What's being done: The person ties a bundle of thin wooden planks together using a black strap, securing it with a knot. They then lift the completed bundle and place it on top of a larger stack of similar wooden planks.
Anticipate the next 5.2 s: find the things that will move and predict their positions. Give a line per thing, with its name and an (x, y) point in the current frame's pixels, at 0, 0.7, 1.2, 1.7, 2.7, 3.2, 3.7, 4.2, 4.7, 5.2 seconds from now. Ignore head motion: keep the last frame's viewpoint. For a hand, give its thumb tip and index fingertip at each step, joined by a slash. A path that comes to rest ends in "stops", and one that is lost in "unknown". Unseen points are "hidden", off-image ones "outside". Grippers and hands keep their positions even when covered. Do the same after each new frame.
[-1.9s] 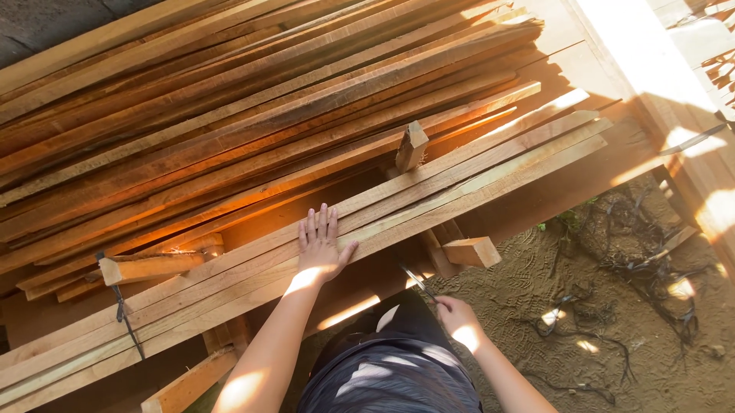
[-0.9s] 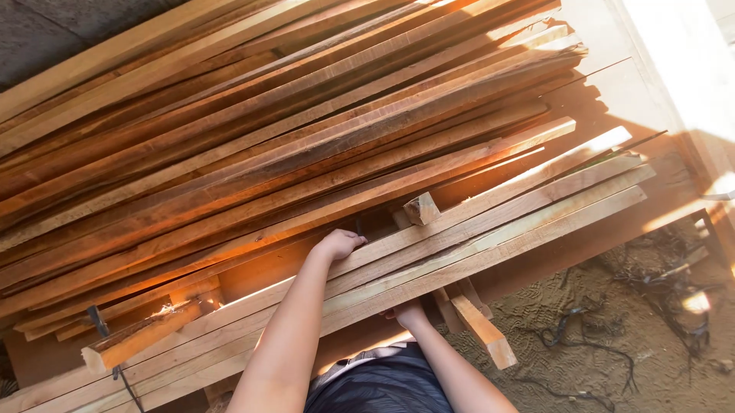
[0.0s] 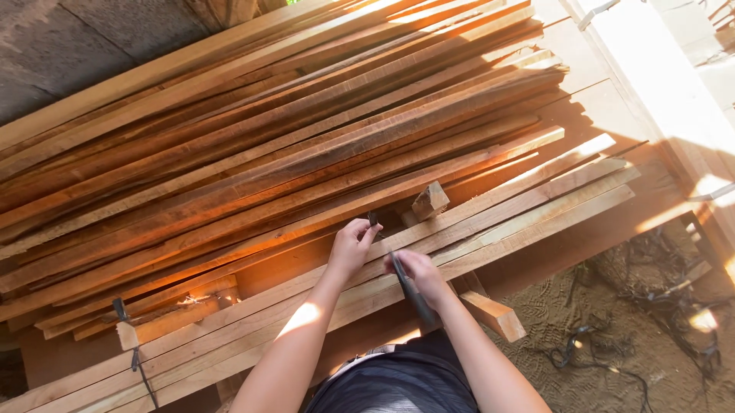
black strap: (409, 289) (385, 230) (387, 235) (380, 228) (379, 241) (382, 225) (387, 243) stops
left hand: (377, 227)/(379, 229) (383, 221)/(381, 237) (377, 222)/(378, 236) (382, 234)/(384, 232) (375, 222)/(381, 235) (370, 209)/(379, 223) (376, 214)/(384, 227) (376, 224)/(382, 236) (373, 218)/(380, 231) (389, 236)/(387, 246)
right hand: (400, 252)/(383, 258) (381, 236)/(374, 237) (391, 225)/(383, 230) (393, 235)/(380, 222) (379, 248)/(377, 240) (378, 229)/(379, 239) (388, 249)/(389, 256) (381, 248)/(383, 249) (387, 250)/(391, 256) (385, 247)/(392, 255)

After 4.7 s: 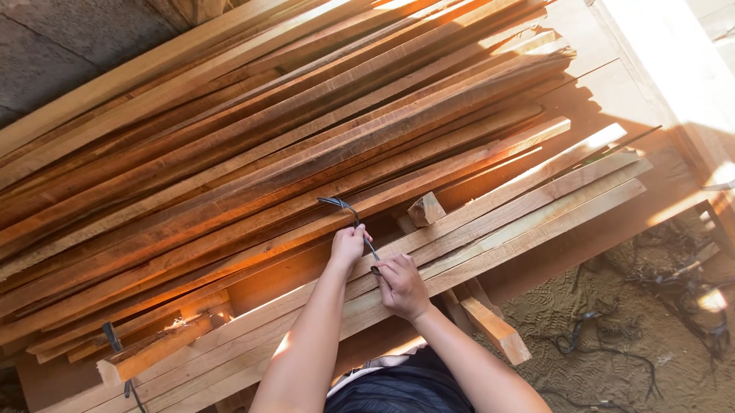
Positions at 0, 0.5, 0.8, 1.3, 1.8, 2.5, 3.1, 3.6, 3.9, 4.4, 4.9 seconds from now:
left hand: (363, 227)/(370, 240) (377, 249)/(377, 258) (369, 241)/(376, 250) (366, 233)/(374, 243) (362, 231)/(370, 242) (366, 230)/(374, 239) (375, 258)/(375, 254) (382, 252)/(381, 249) (377, 232)/(384, 245) (373, 233)/(373, 229) (373, 230)/(373, 225)
right hand: (372, 271)/(376, 277) (369, 269)/(377, 276) (369, 270)/(375, 277) (369, 262)/(374, 263) (373, 260)/(376, 264) (373, 273)/(375, 276) (370, 270)/(373, 276) (369, 269)/(371, 273) (368, 266)/(370, 269) stops

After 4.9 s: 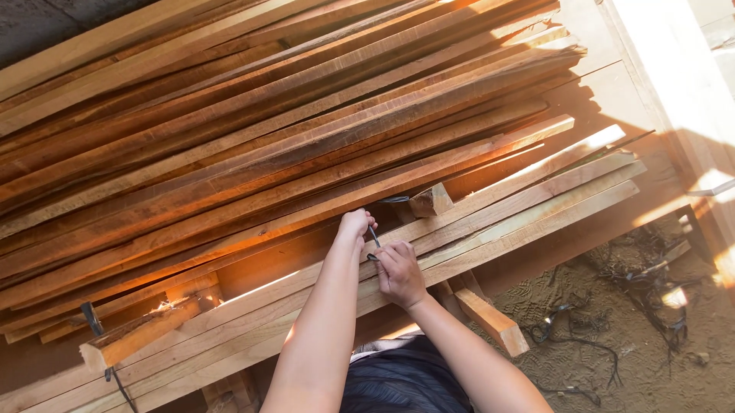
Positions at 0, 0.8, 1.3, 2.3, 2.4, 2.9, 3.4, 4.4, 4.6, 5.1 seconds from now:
black strap: (376, 245) (367, 257) (380, 266) (367, 250) (365, 252) (365, 248) (369, 256) (374, 264) stops
left hand: (370, 220)/(370, 215) (373, 219)/(375, 223) (361, 242)/(367, 237) (366, 244)/(369, 241) (366, 243)/(368, 238) (370, 235)/(371, 232) (365, 230)/(367, 232) (372, 232)/(372, 235) (376, 227)/(377, 232) (363, 218)/(368, 222)
right hand: (373, 257)/(374, 260) (364, 243)/(364, 239) (375, 230)/(369, 239) (379, 243)/(369, 239) (380, 243)/(374, 240) (376, 246)/(374, 247) (372, 236)/(363, 232) (372, 264)/(381, 265) (375, 259)/(384, 266) (369, 267)/(380, 272)

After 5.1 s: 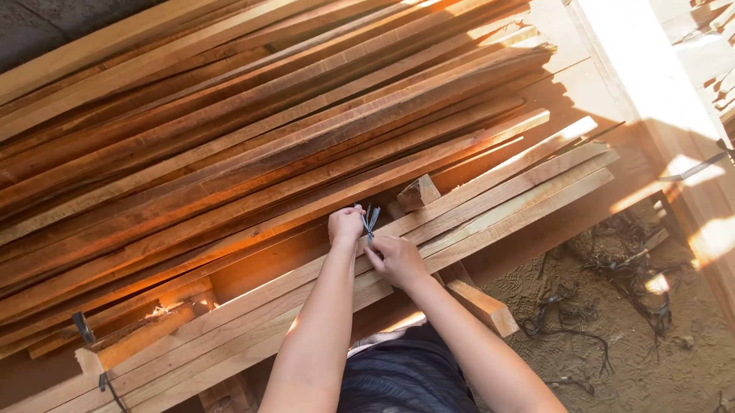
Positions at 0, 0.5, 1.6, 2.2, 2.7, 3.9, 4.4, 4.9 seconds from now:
black strap: (370, 236) (370, 240) (363, 259) (363, 259) (382, 350) (408, 352) (451, 356) (417, 379)
bundle of thin wooden planks: (260, 314) (260, 314) (260, 314) (267, 311) (264, 346) (277, 367) (299, 373) (299, 369)
left hand: (359, 208)/(364, 212) (364, 209)/(359, 205) (329, 241)/(318, 230) (296, 291)/(277, 278) (297, 341)/(265, 310) (384, 267)/(375, 278) (444, 263)/(409, 270) (429, 291)/(424, 285)
right hand: (367, 251)/(378, 256) (364, 216)/(367, 214) (321, 215)/(325, 210) (318, 290)/(337, 253) (343, 329)/(339, 281) (425, 325)/(420, 320) (436, 265)/(413, 278) (437, 316)/(398, 351)

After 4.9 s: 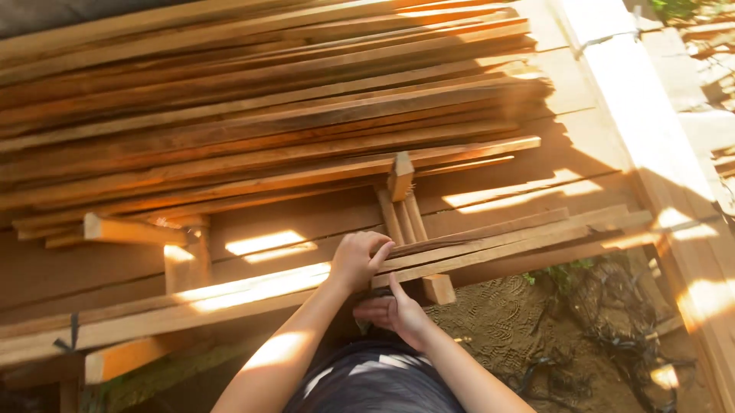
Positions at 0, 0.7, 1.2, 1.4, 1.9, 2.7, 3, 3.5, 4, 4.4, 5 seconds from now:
black strap: (346, 270) (300, 272) (259, 268) (244, 272) (185, 290) (182, 284) (192, 279) (224, 282) (281, 264) (319, 263) hidden
bundle of thin wooden planks: (258, 294) (229, 300) (209, 290) (199, 291) (207, 297) (216, 303) (224, 297) (208, 297) (213, 288) (235, 294) (273, 292)
left hand: (390, 247)/(388, 244) (243, 273)/(240, 289) (235, 268)/(236, 281) (223, 267)/(225, 267) (25, 386)/(23, 377) (124, 341)/(142, 315) (143, 335)/(162, 310) (177, 343)/(186, 336) (247, 321)/(240, 310) (218, 298)/(241, 294) (246, 300)/(262, 304)
right hand: (396, 275)/(357, 308) (231, 319)/(267, 286) (225, 308)/(271, 286) (235, 263)/(234, 264) (122, 302)/(148, 286) (105, 320)/(155, 301) (75, 336)/(138, 308) (173, 290)/(204, 265) (250, 300)/(268, 262) (250, 283)/(282, 264) (268, 263)/(296, 267)

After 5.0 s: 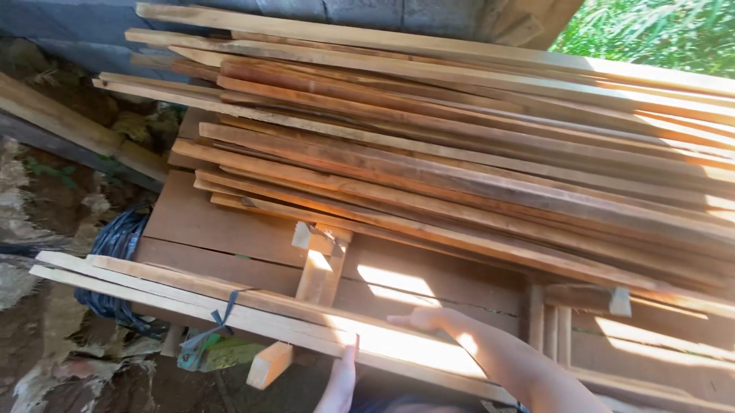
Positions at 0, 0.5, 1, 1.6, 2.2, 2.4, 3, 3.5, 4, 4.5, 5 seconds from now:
black strap: hidden hidden (521, 313) (525, 341) (507, 337) (509, 334) (504, 325) (526, 329) (526, 329) (526, 329) (531, 363)
bundle of thin wooden planks: (379, 346) (385, 343) (387, 304) (388, 308) (377, 318) (382, 314) (375, 310) (390, 305) (390, 305) (392, 312) (386, 325)
left hand: (353, 342)/(356, 346) (331, 340)/(350, 331) (337, 314)/(365, 308) (345, 303)/(370, 318) (445, 363)/(463, 310) (445, 361)/(463, 311) (443, 357)/(462, 308) (391, 338)/(389, 290) (374, 335)/(378, 283) (374, 343)/(379, 286) (408, 345)/(404, 297)
right hand: (390, 320)/(403, 328) (390, 314)/(396, 327) (402, 287)/(438, 294) (428, 281)/(434, 273) (511, 355)/(478, 356) (517, 344)/(489, 337) (512, 337)/(483, 334) (430, 359)/(448, 325) (416, 329)/(435, 286) (422, 292)/(451, 309) (421, 343)/(445, 320)

